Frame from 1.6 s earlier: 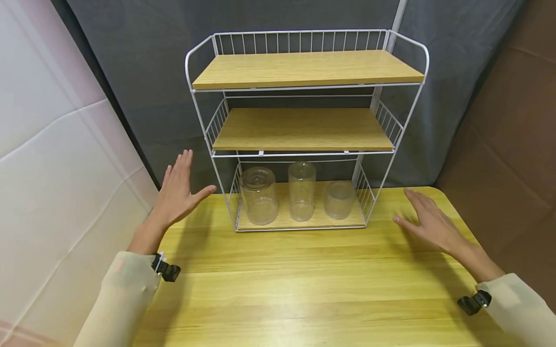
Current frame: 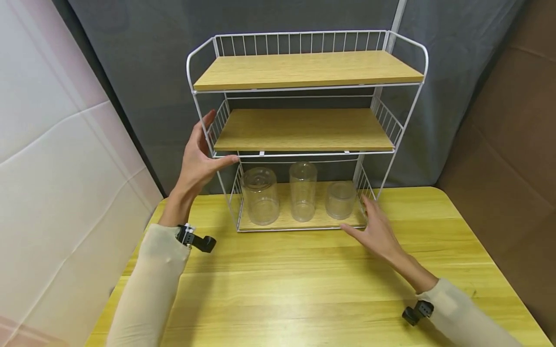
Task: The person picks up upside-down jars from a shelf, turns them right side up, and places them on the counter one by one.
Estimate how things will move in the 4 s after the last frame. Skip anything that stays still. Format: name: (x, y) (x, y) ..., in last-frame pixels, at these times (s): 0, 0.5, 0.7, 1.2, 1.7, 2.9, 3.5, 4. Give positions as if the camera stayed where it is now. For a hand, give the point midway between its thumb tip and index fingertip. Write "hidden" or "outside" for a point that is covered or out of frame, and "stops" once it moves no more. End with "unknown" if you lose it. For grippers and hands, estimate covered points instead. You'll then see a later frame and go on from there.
short frosted plastic jar: (341, 200) (341, 200) (341, 200) (340, 201) (339, 201) (340, 211) (335, 226) (334, 228)
left hand: (217, 136) (217, 137) (217, 137) (219, 137) (219, 140) (219, 139) (214, 139) (203, 150)
right hand: (339, 209) (334, 202) (331, 199) (327, 194) (327, 192) (327, 205) (320, 219) (319, 220)

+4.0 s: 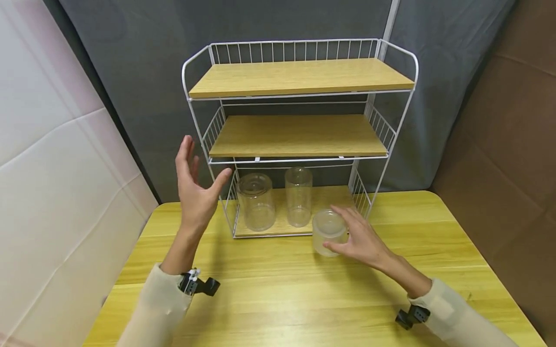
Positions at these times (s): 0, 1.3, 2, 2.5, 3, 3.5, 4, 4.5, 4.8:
short frosted plastic jar: (329, 232) (308, 210) (303, 217) (285, 223) (263, 228) (237, 237) (214, 245) (203, 248) (203, 251)
left hand: (199, 156) (284, 216) (277, 215) (269, 217) (252, 224) (228, 232) (204, 238) (196, 242) (194, 245)
right hand: (315, 224) (309, 206) (305, 215) (314, 217) (351, 200) (378, 175) (378, 159) (370, 146) (365, 142)

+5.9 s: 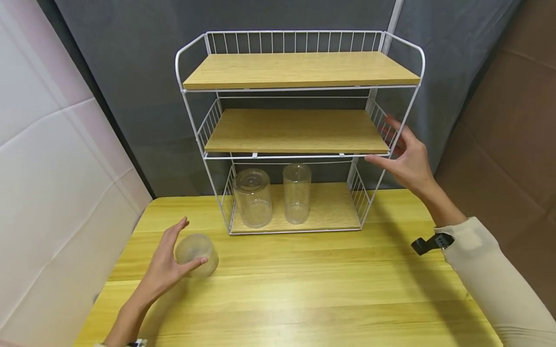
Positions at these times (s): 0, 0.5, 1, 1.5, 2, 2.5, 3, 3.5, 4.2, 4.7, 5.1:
tall narrow clear jar: (297, 193) (297, 193) (297, 193) (297, 193) (297, 193) (297, 193) (297, 193) (297, 195) (299, 198) (298, 206) (301, 212)
left hand: (186, 238) (200, 225) (224, 213) (252, 197) (272, 184) (278, 175) (284, 174) (286, 173) (289, 177) (284, 184) (279, 189)

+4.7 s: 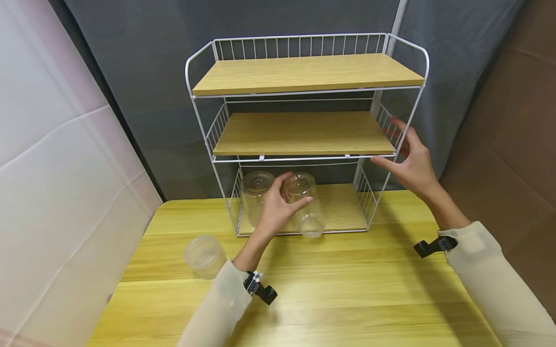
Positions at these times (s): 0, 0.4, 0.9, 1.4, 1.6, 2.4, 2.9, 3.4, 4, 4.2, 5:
tall narrow clear jar: (305, 204) (308, 210) (308, 206) (321, 205) (323, 210) (329, 218) (351, 217) (369, 221) (388, 232) (394, 232) (408, 233)
left hand: (290, 186) (285, 190) (272, 191) (272, 194) (273, 197) (272, 209) (243, 201) (203, 170) (204, 150) (206, 147) (215, 141)
right hand: (369, 141) (377, 145) (385, 176) (355, 216) (347, 219) (352, 218) (370, 211) (373, 211) (377, 218) (383, 217) (395, 218)

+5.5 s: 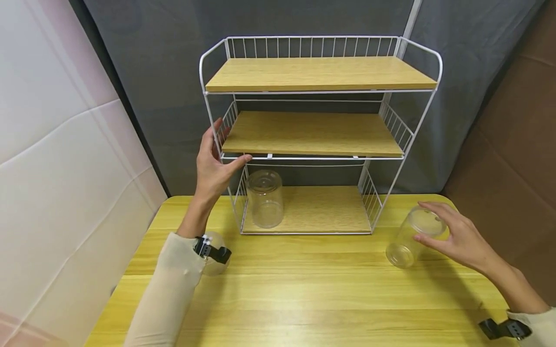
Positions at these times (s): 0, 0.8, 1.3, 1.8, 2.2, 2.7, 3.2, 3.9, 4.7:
right hand: (402, 220) (364, 219) (327, 211) (296, 200) (280, 194) (269, 188) (260, 185) (252, 182) (259, 192)

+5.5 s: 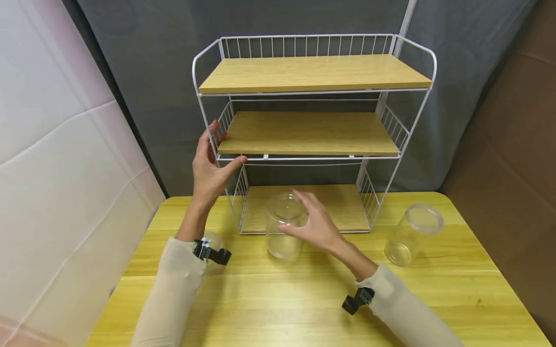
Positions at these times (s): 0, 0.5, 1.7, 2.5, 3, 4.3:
large wide clear jar: (285, 226) (299, 227) (313, 205) (311, 207) (304, 210) (308, 240)
left hand: (220, 143) (215, 147) (273, 208) (269, 210) (269, 208) (295, 229)
right hand: (275, 208) (293, 208) (332, 192) (331, 196) (320, 213) (307, 247)

